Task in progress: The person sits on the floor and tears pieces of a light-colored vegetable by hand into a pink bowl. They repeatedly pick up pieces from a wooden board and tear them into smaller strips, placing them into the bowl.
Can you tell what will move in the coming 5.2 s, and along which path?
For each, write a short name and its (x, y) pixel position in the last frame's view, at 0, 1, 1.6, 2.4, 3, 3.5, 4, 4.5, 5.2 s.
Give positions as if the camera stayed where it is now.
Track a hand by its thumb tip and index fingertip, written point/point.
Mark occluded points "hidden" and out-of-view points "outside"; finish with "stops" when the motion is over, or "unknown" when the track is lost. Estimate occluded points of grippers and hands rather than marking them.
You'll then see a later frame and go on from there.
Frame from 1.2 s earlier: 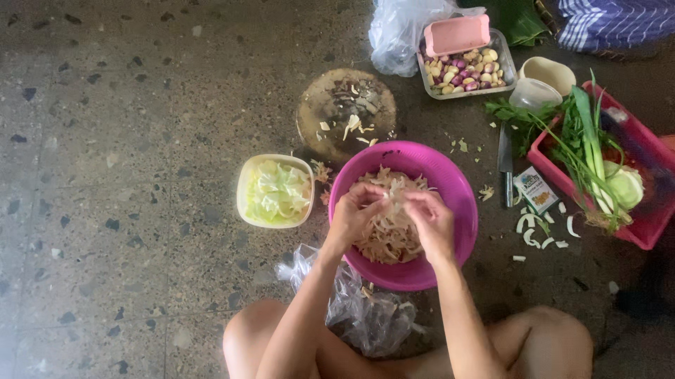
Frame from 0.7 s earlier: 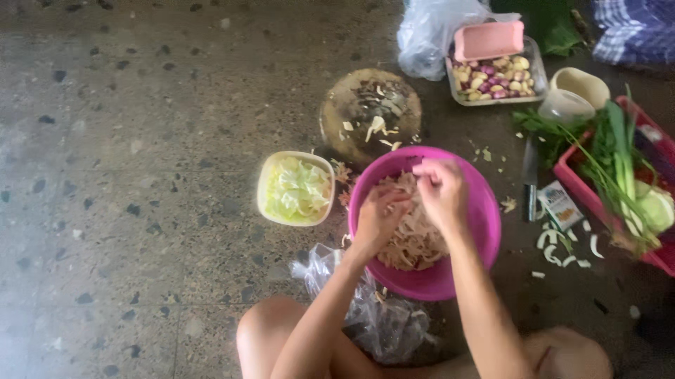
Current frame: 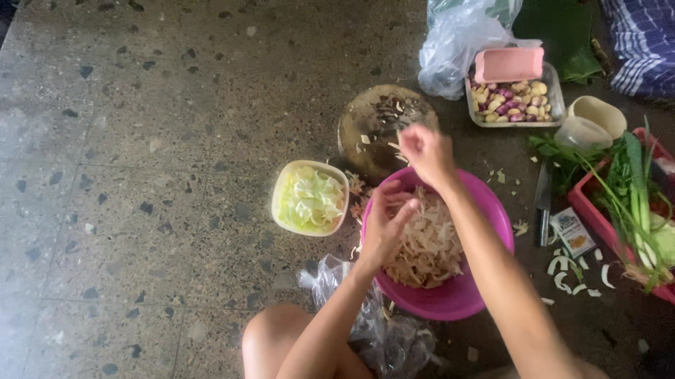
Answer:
pink plastic bowl: (438, 243) (438, 243) (438, 243) (438, 243) (438, 243) (449, 258) stops
pale mushroom clump: (355, 183) (355, 183) (355, 183) (355, 183) (355, 183) (356, 186) hidden hidden (379, 180)
long pale mushroom piece: (401, 139) (430, 224) (429, 225) hidden hidden hidden hidden hidden hidden
small pale mushroom piece: (365, 138) (365, 138) (365, 138) (363, 143) (395, 162) hidden hidden hidden hidden
left hand: (421, 201)/(401, 182) (439, 229)/(433, 223) (429, 230)/(430, 221) (419, 220)/(417, 214) (437, 246)/(438, 241) (449, 271)/(443, 269) (438, 264)/(433, 261) (432, 263)/(426, 259) (378, 187)/(385, 187)
right hand: (398, 143)/(399, 142) (432, 228)/(434, 216) (425, 231)/(427, 224) (368, 144)/(369, 141) (401, 166)/(395, 163) (375, 201)/(362, 195) (364, 201)/(366, 203) (361, 201)/(361, 202) (389, 191)/(389, 189)

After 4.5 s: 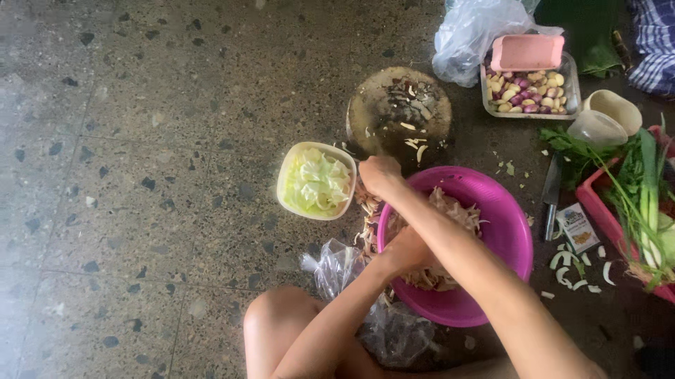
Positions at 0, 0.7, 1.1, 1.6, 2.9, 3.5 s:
pink plastic bowl: (455, 246) (458, 246) (458, 246) (458, 246) (458, 247) (553, 209)
pale mushroom clump: hidden (391, 165) (386, 175) (381, 176) (430, 226) hidden
left hand: (438, 252)/(431, 248) (391, 172)/(397, 172) (394, 182)/(392, 183) (398, 184)/(387, 179) (445, 235)/(443, 229) (431, 237)/(433, 229)
right hand: (369, 186)/(368, 188) (400, 177)/(401, 174) (395, 192)/(395, 191) (389, 198)/(389, 199) (405, 315)/(424, 276) (500, 237)/(511, 238)

